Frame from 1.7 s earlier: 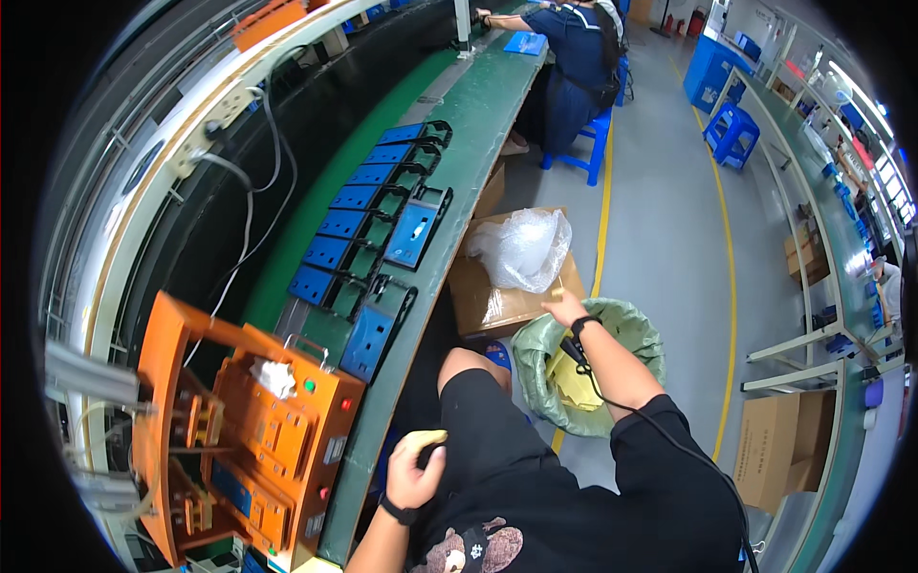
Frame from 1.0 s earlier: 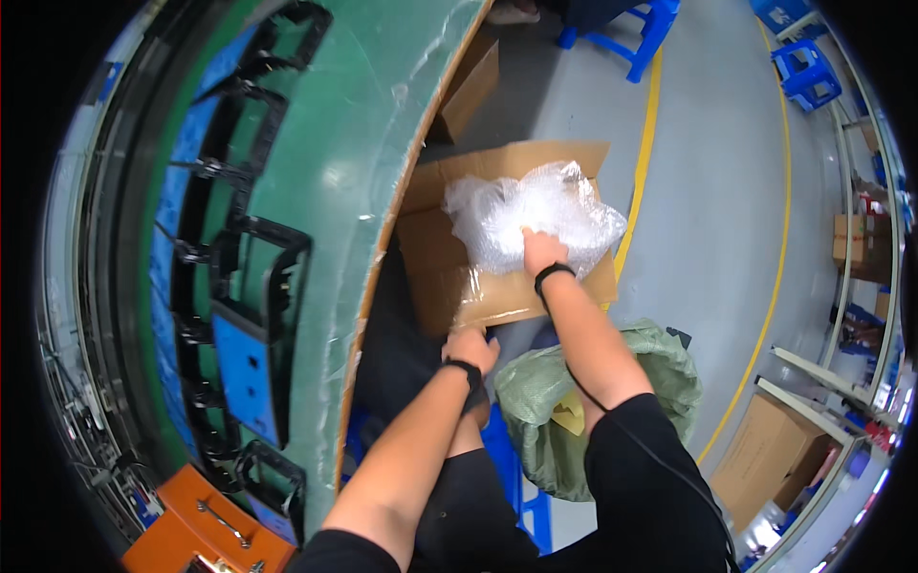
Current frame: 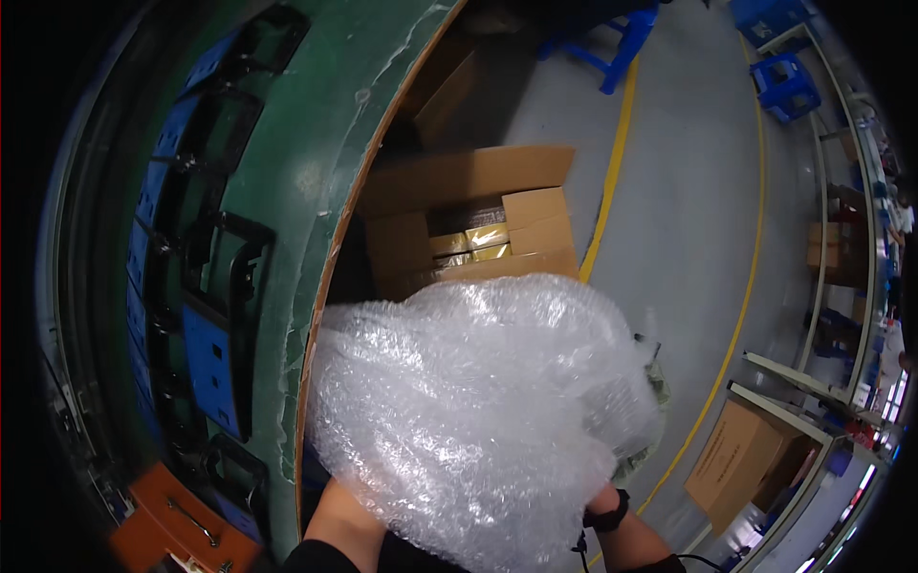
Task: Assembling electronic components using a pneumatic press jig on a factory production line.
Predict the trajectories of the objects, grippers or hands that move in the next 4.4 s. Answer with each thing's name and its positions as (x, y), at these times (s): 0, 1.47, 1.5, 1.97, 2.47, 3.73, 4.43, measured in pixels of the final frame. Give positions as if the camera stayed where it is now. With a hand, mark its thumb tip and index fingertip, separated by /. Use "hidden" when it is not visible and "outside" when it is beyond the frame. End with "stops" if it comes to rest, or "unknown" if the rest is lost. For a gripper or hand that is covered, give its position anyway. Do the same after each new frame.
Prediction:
clear bubble wrap: (480, 408) (688, 318) (687, 318) (686, 304) (663, 273) (487, 241) (412, 394)
open cardboard box: (470, 229) (495, 238) stops
wrapped pack of yellow sheets: (468, 238) (483, 226) (483, 225) (493, 218) (494, 215) (155, 560) hidden
left hand: (430, 387)/(420, 365) (467, 234)/(476, 212) (466, 234)/(475, 211) (474, 236)/(478, 214) (475, 233)/(488, 213) (426, 533)/(389, 511) outside
right hand: (548, 466)/(541, 449) (670, 367)/(670, 357) (669, 367)/(670, 357) (648, 373)/(654, 360) (647, 352)/(657, 336) (488, 243)/(490, 226) outside

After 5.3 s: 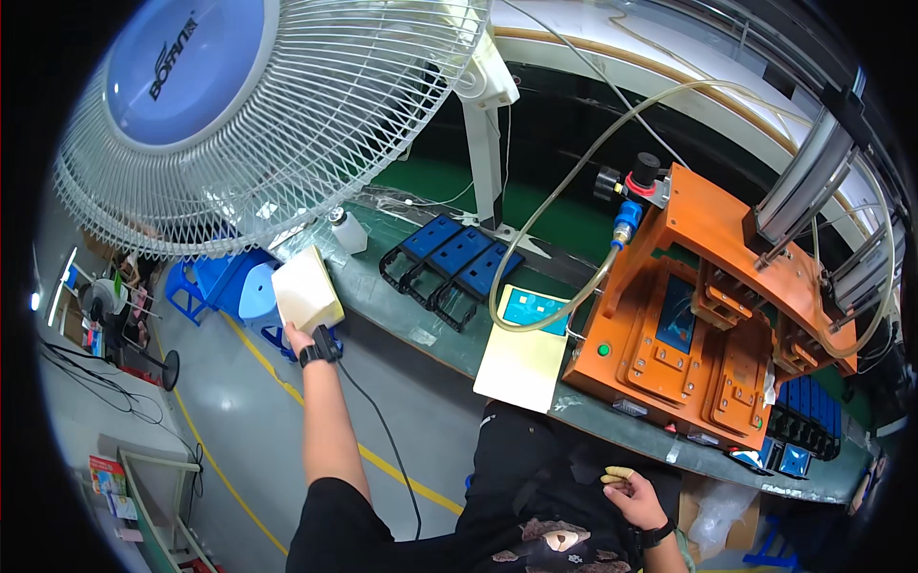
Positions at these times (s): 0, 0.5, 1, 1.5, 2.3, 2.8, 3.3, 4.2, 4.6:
wrapped pack of yellow sheets: (307, 289) (338, 254) (338, 266) stops
black plastic housing: hidden hidden hidden hidden (828, 382) (831, 374) (808, 485) (681, 354) (674, 347)
left hand: (284, 321)/(298, 310) (301, 272)/(312, 267) (406, 419)/(403, 426) (468, 426)/(464, 421) (539, 331)/(530, 314) (543, 336)/(537, 321) (552, 380)/(556, 352) (637, 383)/(673, 344) (632, 376)/(664, 338)
right hand: (605, 492)/(607, 472) (599, 490)/(602, 473) (677, 502)/(680, 487) (684, 492)/(689, 474) (823, 385)/(834, 391) (832, 378)/(844, 380) (784, 528)/(780, 501) (648, 471)/(633, 437) (648, 484)/(651, 456)

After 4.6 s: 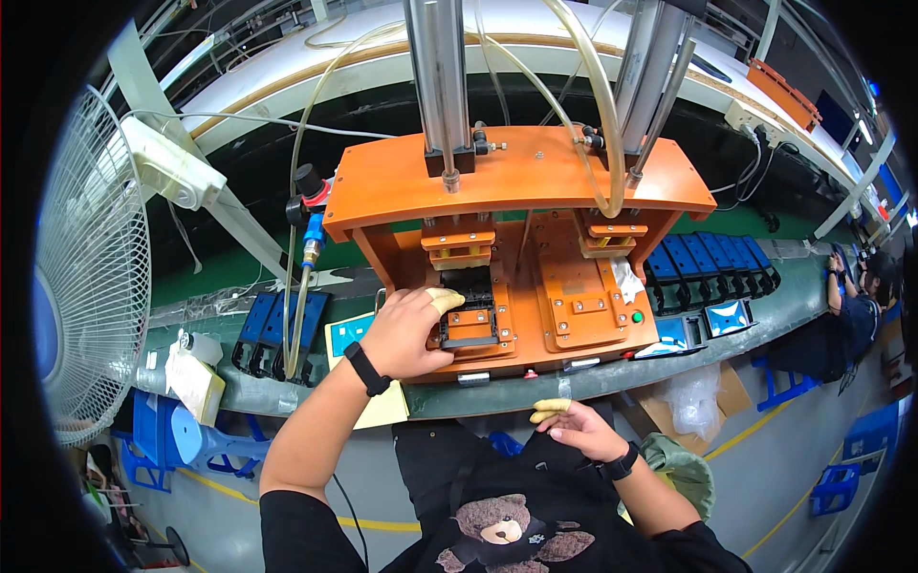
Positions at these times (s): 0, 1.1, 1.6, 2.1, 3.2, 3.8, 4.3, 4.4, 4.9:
black plastic housing: (468, 305) (468, 305) (468, 305) (468, 305) (468, 305) (481, 292) (747, 338) (778, 329) (770, 328)
yellow backing sheet: (367, 375) (364, 372) (358, 362) (391, 439) (654, 500) stops
blue adhesive panel: (350, 334) (350, 334) (352, 336) (363, 410) (494, 408) (463, 416) (506, 420) (538, 425) (596, 403)
left hand: (448, 352)/(459, 301) (401, 425)/(392, 406) (350, 407)/(348, 400) (449, 484)/(439, 469) (446, 413)/(445, 404) (417, 418)/(419, 408) (469, 419)/(471, 410) (497, 420)/(499, 411) (555, 408)/(556, 400)
right hand: (550, 434)/(538, 406) (500, 438)/(490, 427) (479, 439)/(468, 428) (404, 432)/(395, 430) (662, 506)/(662, 509) (497, 349)/(495, 331) (790, 343)/(776, 335) (812, 347)/(802, 341) (799, 328)/(790, 330)

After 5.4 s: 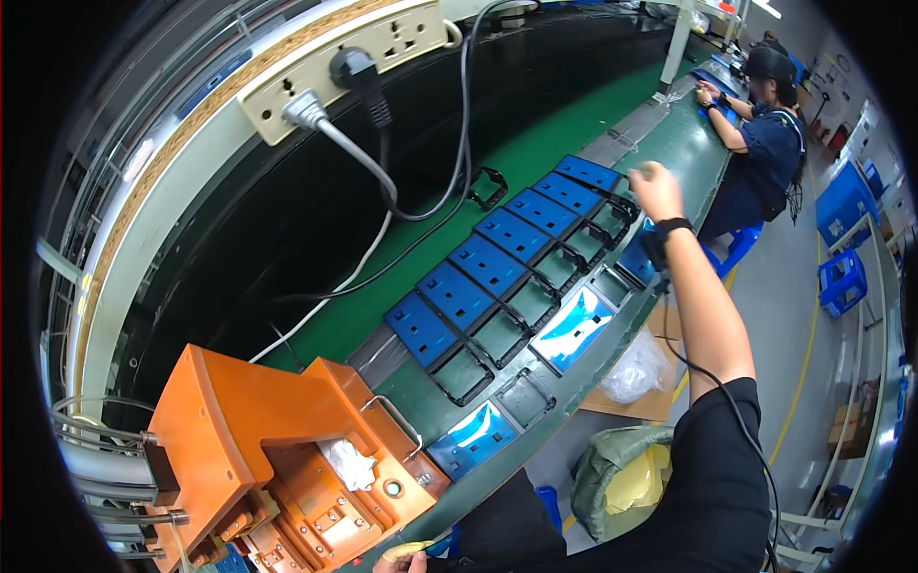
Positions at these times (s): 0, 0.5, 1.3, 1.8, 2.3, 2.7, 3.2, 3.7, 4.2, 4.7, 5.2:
black plastic housing: (483, 186) (457, 192) (545, 470) outside outside outside outside outside (258, 562) (258, 570) (264, 567)
blue adhesive panel: (445, 543) (377, 542) (283, 527) (274, 501) (277, 491) (262, 519) (248, 544) hidden hidden hidden hidden
left hand: (419, 555)/(419, 547) outside (249, 506)/(246, 486) (239, 474)/(222, 449) (242, 468)/(230, 446) (259, 518)/(237, 491) outside outside/(251, 550) (290, 570)/(261, 542) outside/(252, 547) outside
right hand: (628, 174)/(639, 172) (465, 197)/(476, 170) (631, 425)/(599, 409) outside/(441, 564) outside outside outside outside outside/(429, 560) outside outside

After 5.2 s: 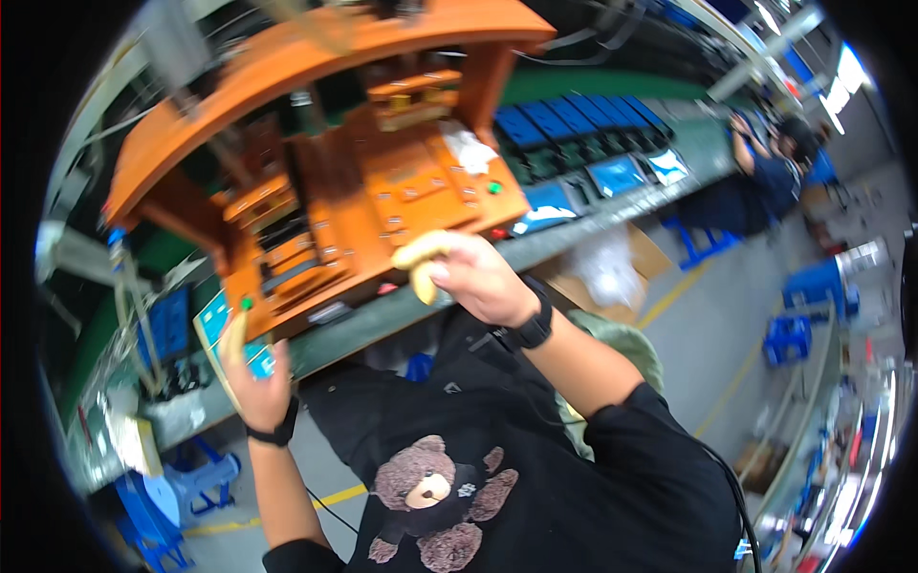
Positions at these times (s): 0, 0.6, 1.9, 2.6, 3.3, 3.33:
black plastic housing: (287, 251) (287, 251) (281, 239) (260, 440) (130, 372) (133, 369)
left hand: (276, 350)/(246, 322) (578, 410)/(590, 391) (372, 397)/(368, 383) (269, 475)/(287, 416) (145, 389)/(116, 373) (146, 386)/(117, 370)
right hand: (426, 271)/(395, 264) (582, 102)/(529, 95) (330, 277)/(315, 259) (349, 446)/(319, 443) (349, 395)/(338, 390) (349, 395)/(338, 390)

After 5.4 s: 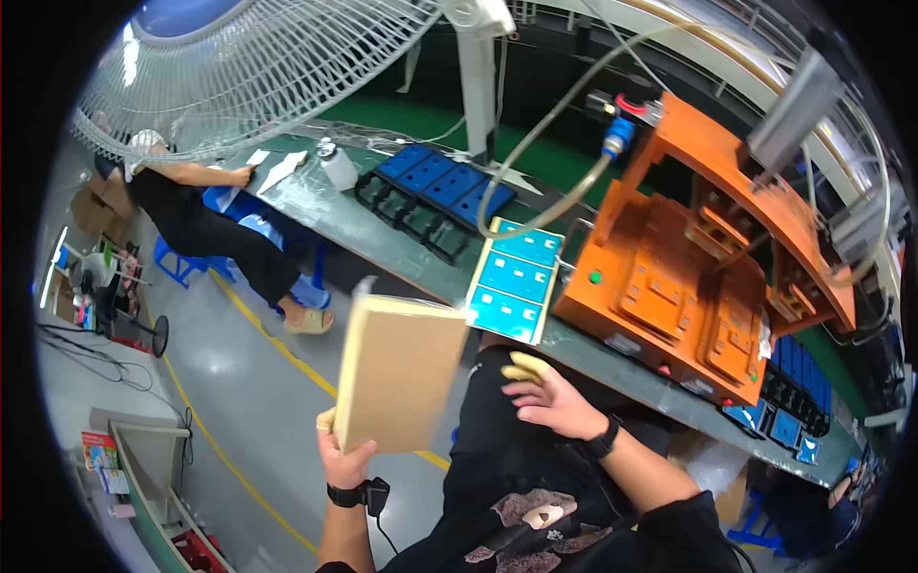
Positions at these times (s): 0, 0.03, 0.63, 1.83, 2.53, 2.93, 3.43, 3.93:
wrapped pack of yellow sheets: (399, 372) (416, 378) (610, 438) (622, 450) (639, 432) (611, 446) (611, 432) (595, 421)
left hand: (370, 442)/(337, 410) (383, 448)/(349, 413) (521, 493)/(533, 415) (570, 468)/(580, 471) (566, 447)/(589, 449) (569, 434)/(569, 426) (574, 396)/(568, 399) (557, 394)/(545, 393)
right hand: (522, 414)/(519, 355) (522, 417)/(522, 350) (602, 488)/(624, 464) (596, 500)/(597, 477) (558, 491)/(574, 477) (541, 525)/(549, 515) (617, 503)/(629, 493) (594, 475)/(593, 460)

